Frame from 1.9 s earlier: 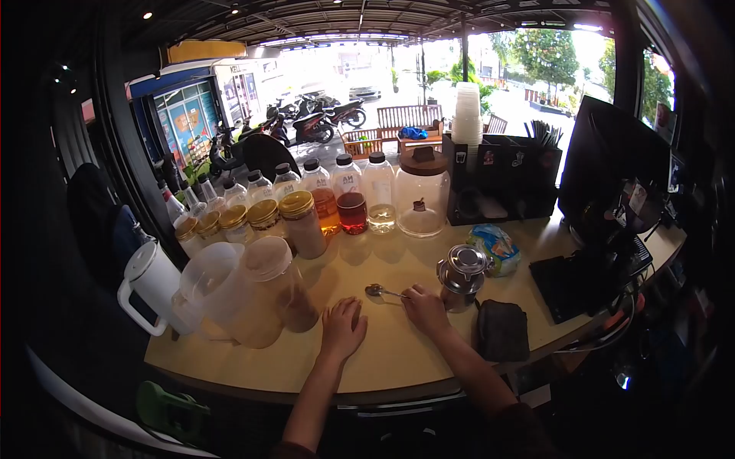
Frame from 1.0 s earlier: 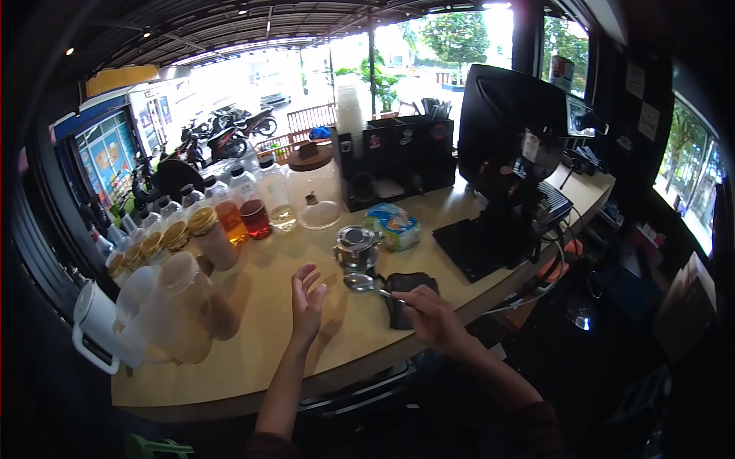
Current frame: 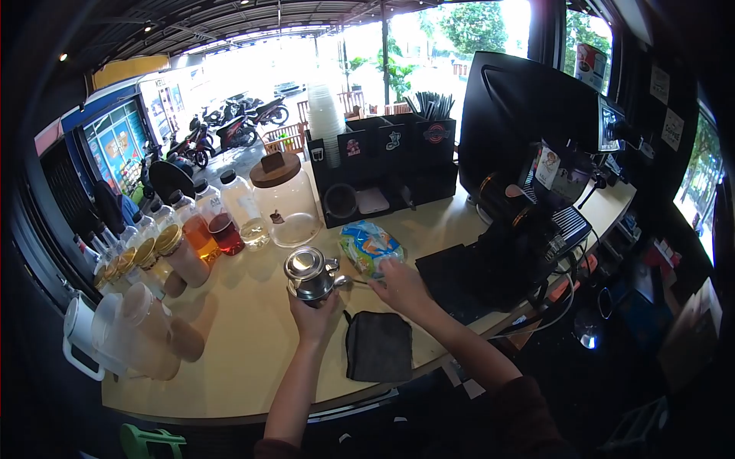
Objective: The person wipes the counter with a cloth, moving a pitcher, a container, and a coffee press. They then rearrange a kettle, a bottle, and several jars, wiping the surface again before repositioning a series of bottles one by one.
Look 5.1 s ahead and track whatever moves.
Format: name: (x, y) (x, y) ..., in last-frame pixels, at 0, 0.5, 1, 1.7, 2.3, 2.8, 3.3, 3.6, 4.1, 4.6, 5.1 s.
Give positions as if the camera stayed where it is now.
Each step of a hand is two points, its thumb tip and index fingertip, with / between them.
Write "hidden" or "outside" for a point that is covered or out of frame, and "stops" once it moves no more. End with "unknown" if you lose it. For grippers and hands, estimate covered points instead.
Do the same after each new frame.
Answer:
metal spoon: (359, 281) (375, 285) (375, 285) (362, 260) (378, 246) stops
blue-green wipes packet: (371, 247) (371, 243) (394, 226) (400, 222) stops
dark grey cloth: (379, 345) (379, 345) (379, 345) (379, 345) (379, 345) (375, 353) (288, 348) (200, 372) (182, 373) (197, 345) (240, 355)
left hand: (338, 289)/(309, 273) (338, 288)/(308, 274) (343, 291)/(315, 273) (337, 287)/(309, 273) (333, 285)/(298, 267) (347, 325)/(339, 303) (235, 331)/(244, 323) (164, 331)/(164, 308) (146, 344)/(138, 315) (150, 291)/(137, 275) (237, 393)/(227, 383)
right hand: (373, 281)/(380, 264) (390, 250)/(398, 229) (414, 230)/(419, 210) (387, 275)/(386, 273) (373, 312)/(375, 289) (372, 337)/(365, 324) (287, 328)/(286, 316) (193, 335)/(179, 289) (150, 345)/(145, 328) (174, 309)/(171, 294) (273, 392)/(265, 389)

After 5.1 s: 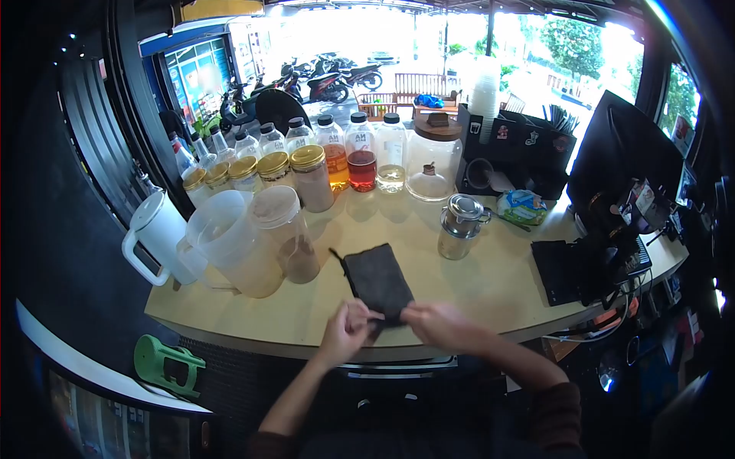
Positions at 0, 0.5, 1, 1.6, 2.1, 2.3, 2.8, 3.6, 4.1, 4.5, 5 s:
dark grey cloth: (378, 283) (365, 276) (373, 279) stops
translucent plastic pitcher: (233, 244) (233, 244) (233, 244) (232, 248) (246, 246) (280, 239) (469, 257) (517, 217) (522, 207) (528, 208) (530, 210)
lidded plastic container of brown powder: (286, 235) (286, 235) (286, 235) (295, 234) (379, 231) (446, 246) (568, 219) (570, 198) stops
left hand: (369, 320)/(364, 308) (358, 290)/(355, 268) (191, 282)/(175, 276) (185, 263)/(198, 275) (194, 263)/(211, 279) (205, 260)/(226, 277) (421, 239)/(424, 264) (513, 208)/(508, 217) (526, 198)/(517, 203) (537, 220)/(531, 215) (491, 280)/(487, 255)
right hand: (416, 323)/(411, 318) (372, 292)/(368, 265) (297, 266)/(316, 214) (284, 260)/(308, 215) (365, 270)/(397, 214) (428, 286)/(457, 227) (552, 236)/(571, 209) (555, 204)/(577, 194) (551, 220)/(576, 207) (542, 276)/(551, 250) (501, 290)/(504, 267)

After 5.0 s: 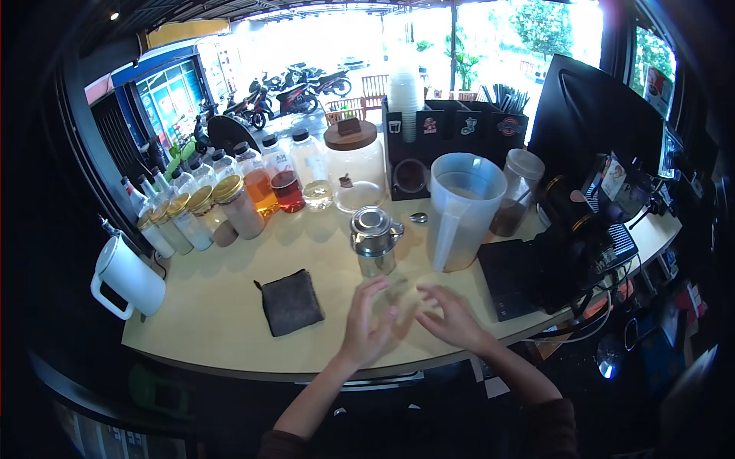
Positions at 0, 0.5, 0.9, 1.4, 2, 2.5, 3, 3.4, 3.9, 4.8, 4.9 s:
steel and glass coffee press: (374, 242) (377, 249) (426, 309) (476, 297) (473, 285) stops
dark grey cloth: (291, 302) (294, 295) (333, 292) (334, 292) (332, 291) (337, 292) (230, 319) (179, 324) (207, 300) (199, 300) (198, 301)
white electric kettle: (129, 277) (129, 277) (129, 277) (129, 277) (129, 277) (129, 277) (129, 277) (129, 277) (129, 277) (117, 294) (117, 294)
left hand: (394, 306)/(386, 279) (325, 320)/(304, 284) (358, 323)/(350, 284) (360, 324)/(350, 284) (356, 321)/(345, 283) (259, 336)/(255, 314) (189, 314)/(178, 292) (152, 315)/(143, 296) (99, 310)/(88, 308) (89, 312)/(96, 311) (89, 312)/(96, 311)
right hand: (420, 313)/(423, 285) (363, 270)/(389, 244) (403, 332)/(434, 299) (450, 317)/(481, 291) (458, 314)/(494, 297) (334, 305)/(346, 302) (210, 294)/(208, 290) (155, 303)/(153, 296) (185, 315)/(182, 296) (155, 296)/(158, 283) (140, 280)/(144, 269)

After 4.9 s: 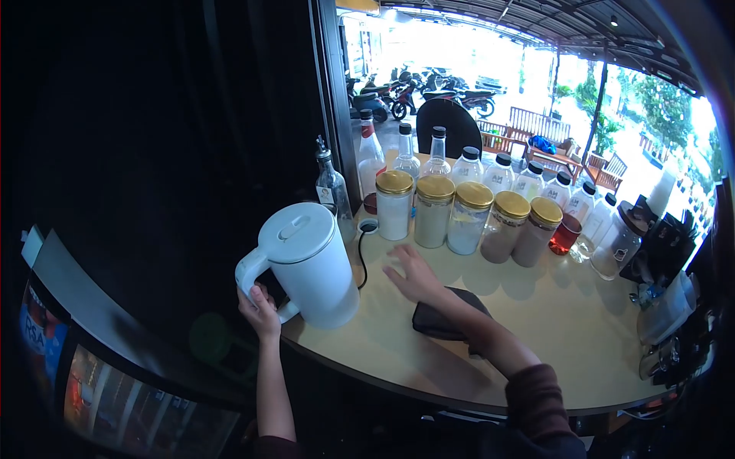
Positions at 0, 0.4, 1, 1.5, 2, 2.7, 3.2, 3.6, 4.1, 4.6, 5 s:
glass bottle with pour spout: (333, 193) (330, 186) (361, 192) (387, 233) (379, 238) stops
gold-lidded jar full of brown powder: (536, 233) (536, 233) (536, 233) (536, 233) (536, 233) (547, 237) (622, 308) (640, 304) stops
gold-lidded jar part-filled with cocoa-colored powder: (503, 227) (503, 227) (503, 227) (503, 227) (503, 227) (506, 223) (518, 230) (613, 297) (651, 330) stops
left hand: (252, 283)/(260, 280) (253, 285)/(260, 283) (252, 286)/(259, 281) (252, 288)/(254, 277) (357, 340)/(343, 327) (523, 239)/(493, 216) (535, 238)/(508, 216) (622, 319)/(612, 278) (654, 349)/(647, 311) (641, 326)/(627, 299) (591, 314)/(582, 278)
right hand: (386, 268)/(391, 251) (321, 204)/(345, 185) (349, 201)/(370, 187) (373, 244)/(398, 229) (454, 266)/(481, 235) (544, 253)/(565, 238) (616, 323)/(634, 304) (636, 319)/(654, 309) (649, 344)/(665, 327) (654, 342)/(669, 325) (609, 319)/(614, 316)

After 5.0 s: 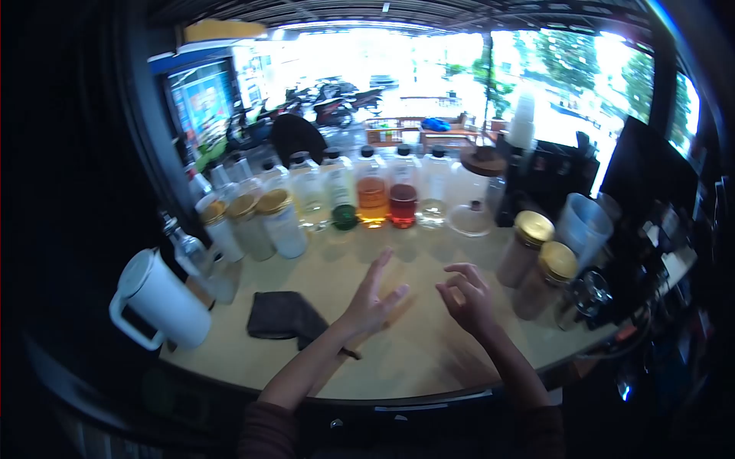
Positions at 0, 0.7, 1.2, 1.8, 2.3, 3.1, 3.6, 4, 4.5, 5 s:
glass bottle with pour spout: (201, 262) (201, 262) (201, 262) (201, 262) (201, 262) (201, 262) (201, 262) (200, 258) (224, 249) (391, 241)
gold-lidded jar of bluish-white powder: (281, 224) (283, 221) (328, 254) (520, 325) (563, 318) (575, 310) stops
gold-lidded jar of greenish powder: (250, 227) (251, 227) (256, 224) (387, 281) (513, 316) (531, 319) stops
left hand: (405, 285)/(387, 248) (257, 249)/(236, 240) (271, 231)/(237, 226) (407, 316)/(377, 274) (524, 347)/(500, 308) (501, 357)/(474, 299) (244, 296)/(228, 274) (199, 288)/(179, 272) (210, 246)/(202, 247) (241, 230)/(213, 225)
right hand: (439, 285)/(448, 280) (270, 235)/(296, 206) (311, 276)/(351, 237) (498, 353)/(542, 310) (547, 334)/(582, 316) (561, 337)/(592, 326) (280, 315)/(282, 299) (199, 284)/(211, 249) (216, 272)/(231, 244) (368, 266)/(403, 243)

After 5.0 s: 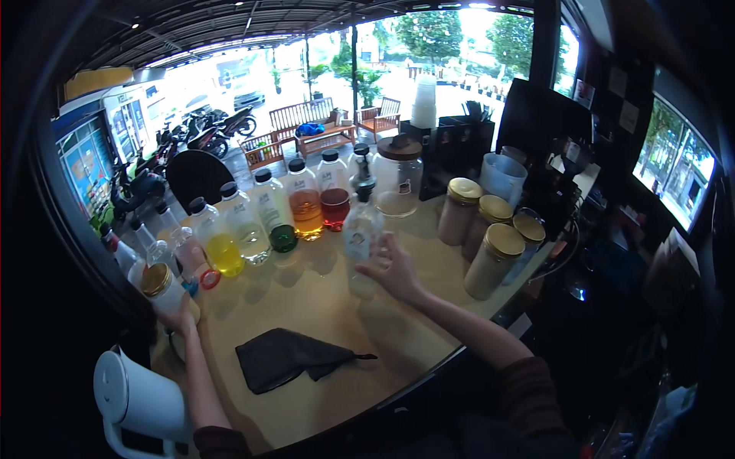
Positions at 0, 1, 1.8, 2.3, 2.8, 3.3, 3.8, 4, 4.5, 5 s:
dark grey cloth: (289, 358) (289, 358) (289, 358) (289, 358) (256, 352) (222, 345) stops
glass bottle with pour spout: (363, 239) (421, 184) stops
gold-lidded jar of white powder: (169, 296) (332, 263) (436, 219) stops
red-labelled bottle of brown syrup: (126, 258) (126, 258) (126, 258) (126, 258) (126, 258) (126, 258) (131, 276) (129, 278) (224, 254) (320, 221)
left hand: (185, 289)/(154, 295) (356, 285)/(323, 252) (455, 235)/(423, 215) (435, 266)/(412, 233) (244, 360)/(228, 351) (224, 354)/(204, 345) (222, 353)/(202, 344) (190, 353)/(182, 347) (152, 234)/(128, 240) (137, 228)/(127, 233)
right hand: (354, 268)/(372, 238) (410, 193)/(433, 179) (452, 198)/(456, 163) (419, 232)/(412, 195) (266, 370)/(245, 351) (123, 277)/(123, 243) (109, 259)/(113, 247) (108, 254)/(113, 238) (210, 235)/(214, 217) (309, 197)/(311, 181)

